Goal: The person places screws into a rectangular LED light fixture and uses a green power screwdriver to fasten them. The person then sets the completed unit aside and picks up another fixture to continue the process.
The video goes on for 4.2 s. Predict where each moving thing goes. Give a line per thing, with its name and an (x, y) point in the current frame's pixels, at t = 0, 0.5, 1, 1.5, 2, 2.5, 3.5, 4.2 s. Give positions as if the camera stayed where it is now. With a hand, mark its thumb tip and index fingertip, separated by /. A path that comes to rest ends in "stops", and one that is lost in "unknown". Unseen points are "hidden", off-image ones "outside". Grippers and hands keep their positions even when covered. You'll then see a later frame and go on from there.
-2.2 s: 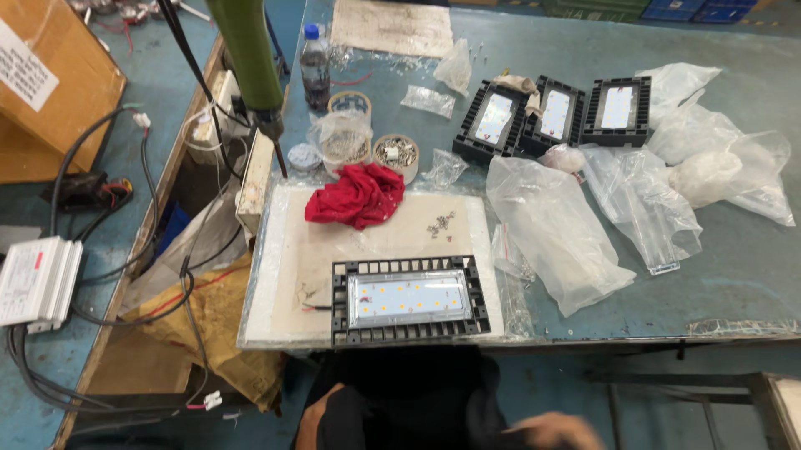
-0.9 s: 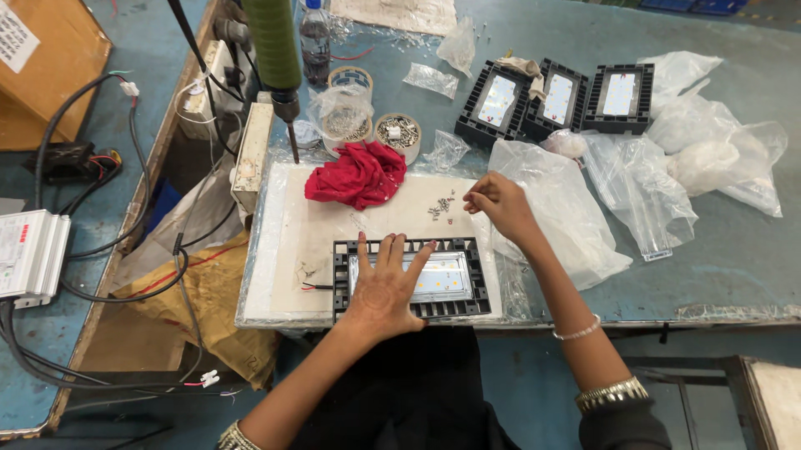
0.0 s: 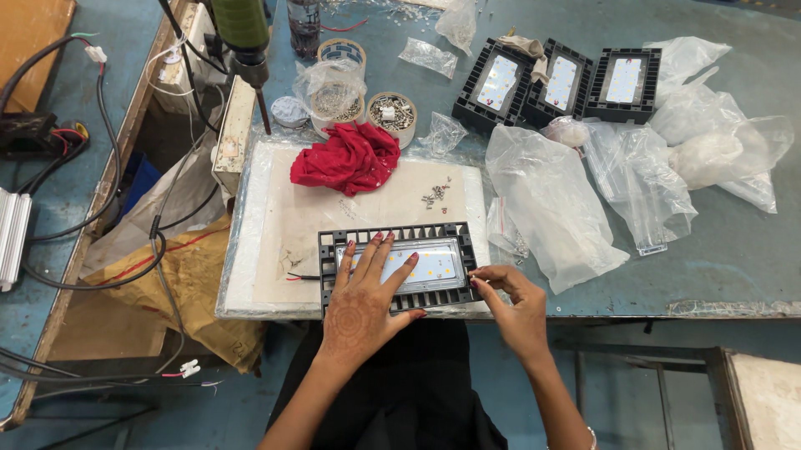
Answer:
right hand: (476, 282)/(475, 272) (468, 287)/(469, 278) (465, 292)/(466, 283) (458, 184)/(454, 174) (463, 216)/(459, 218) (462, 237)/(458, 236) (432, 205)/(430, 199) (466, 270)/(465, 262)

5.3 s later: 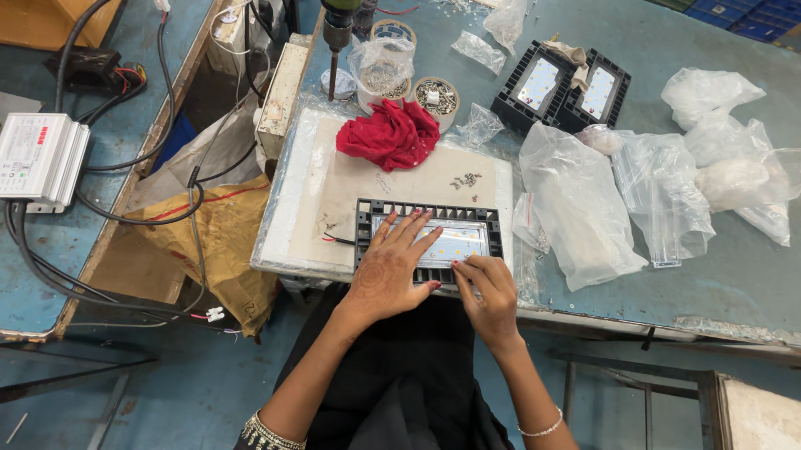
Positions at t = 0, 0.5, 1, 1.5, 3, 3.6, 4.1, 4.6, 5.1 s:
left hand: (438, 286)/(439, 227) (421, 258)/(419, 204) (402, 242)/(399, 200) (402, 243)/(402, 203) (401, 243)/(402, 204) (399, 240)/(400, 201) (395, 230)/(393, 194) (338, 216)/(331, 191) (338, 221)/(336, 196)
right hand: (456, 270)/(458, 262) (465, 270)/(465, 258) (482, 176)/(480, 171) (463, 189)/(459, 188) (465, 197)/(467, 194) (480, 200)/(480, 194) (473, 189)/(474, 187) (429, 214)/(420, 216) (428, 220)/(422, 220)

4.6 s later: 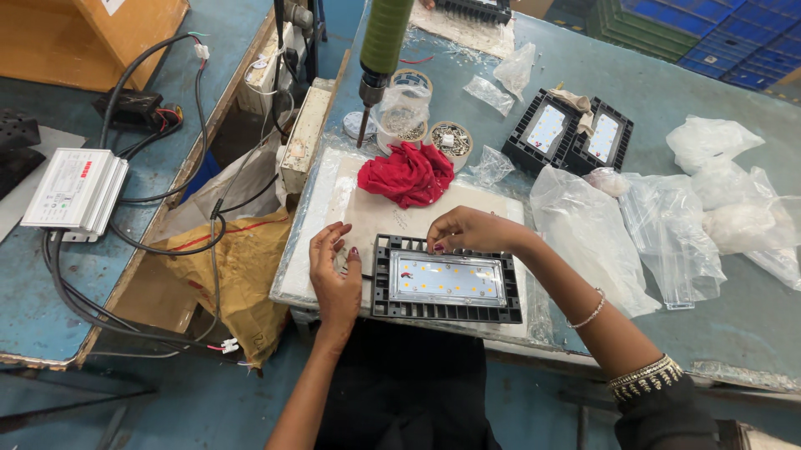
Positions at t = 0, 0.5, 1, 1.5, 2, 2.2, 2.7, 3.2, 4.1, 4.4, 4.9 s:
right hand: (440, 250)/(431, 252) (438, 256)/(433, 256) (449, 231)/(449, 230) (490, 218)/(491, 216) (452, 294)/(443, 286) (453, 301)/(436, 290) (438, 299)/(428, 276) (439, 308)/(421, 291) (499, 216)/(493, 208) (495, 214)/(494, 211) (408, 244)/(409, 238)

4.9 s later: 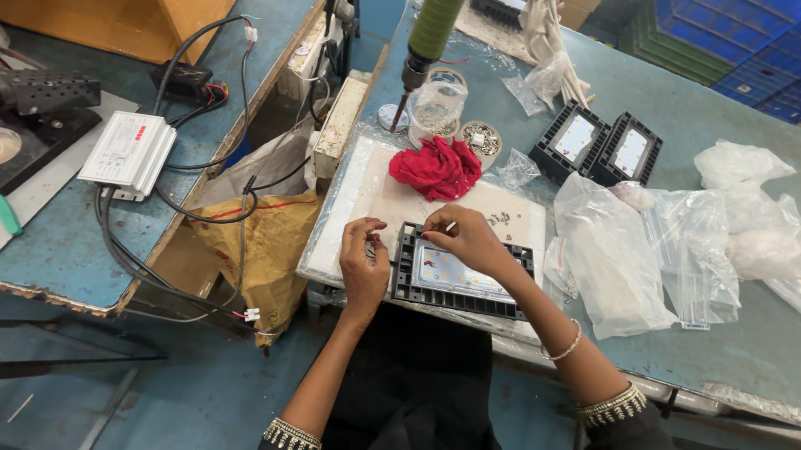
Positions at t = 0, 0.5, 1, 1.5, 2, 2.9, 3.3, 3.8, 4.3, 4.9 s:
green power screwdriver: (432, 32) (432, 32) (432, 32) (432, 32) (432, 32) (432, 32) (432, 32) (434, 25) (799, 154) (731, 183)
left hand: (376, 242)/(382, 226) (380, 242)/(385, 226) (374, 243)/(380, 227) (372, 244)/(379, 227) (372, 245)/(379, 229) (379, 249)/(385, 231) (377, 247)/(384, 230) (371, 244)/(378, 227) (408, 246)/(403, 215) (468, 264)/(462, 230)
right hand: (429, 237)/(430, 232) (424, 237)/(429, 234) (412, 250)/(418, 251) (495, 213)/(493, 208) (488, 223)/(488, 217) (422, 288)/(421, 281) (421, 295)/(420, 283) outside (731, 162)/(638, 153) (693, 210)/(609, 188)

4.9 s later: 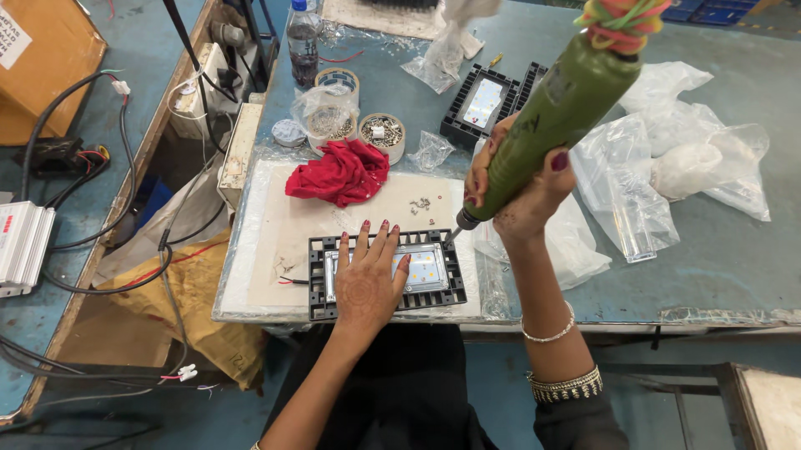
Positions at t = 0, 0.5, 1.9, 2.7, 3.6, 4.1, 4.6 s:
green power screwdriver: (544, 125) (528, 128) (501, 125) (503, 117) (490, 119) (498, 115) (499, 107)
left hand: (407, 259)/(394, 227) (406, 260)/(392, 229) (408, 260)/(394, 230) (406, 258)/(393, 227) (417, 291)/(402, 242) stops
right hand: (568, 154)/(499, 150) (551, 155)/(486, 151) (527, 145)/(468, 148) (526, 136)/(466, 143) (506, 138)/(453, 147) (524, 137)/(461, 147) (521, 124)/(460, 139)

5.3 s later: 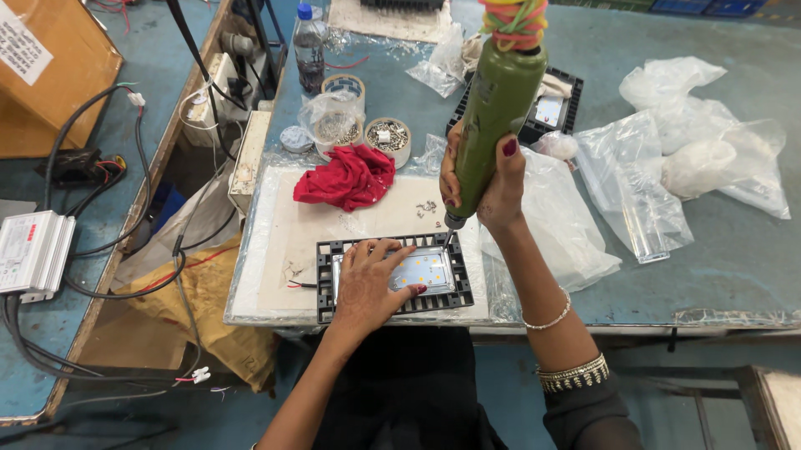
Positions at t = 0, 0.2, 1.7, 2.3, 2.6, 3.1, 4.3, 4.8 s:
green power screwdriver: (492, 122) (495, 125) (495, 128) (488, 128) (528, 148) (563, 181) (547, 178) (524, 183)
right hand: (519, 139)/(458, 153) (521, 142)/(458, 154) (522, 148)/(458, 158) (505, 153)/(453, 152) (547, 173)/(479, 174) (582, 225)/(501, 210) (588, 203)/(490, 218) (567, 204)/(475, 218)

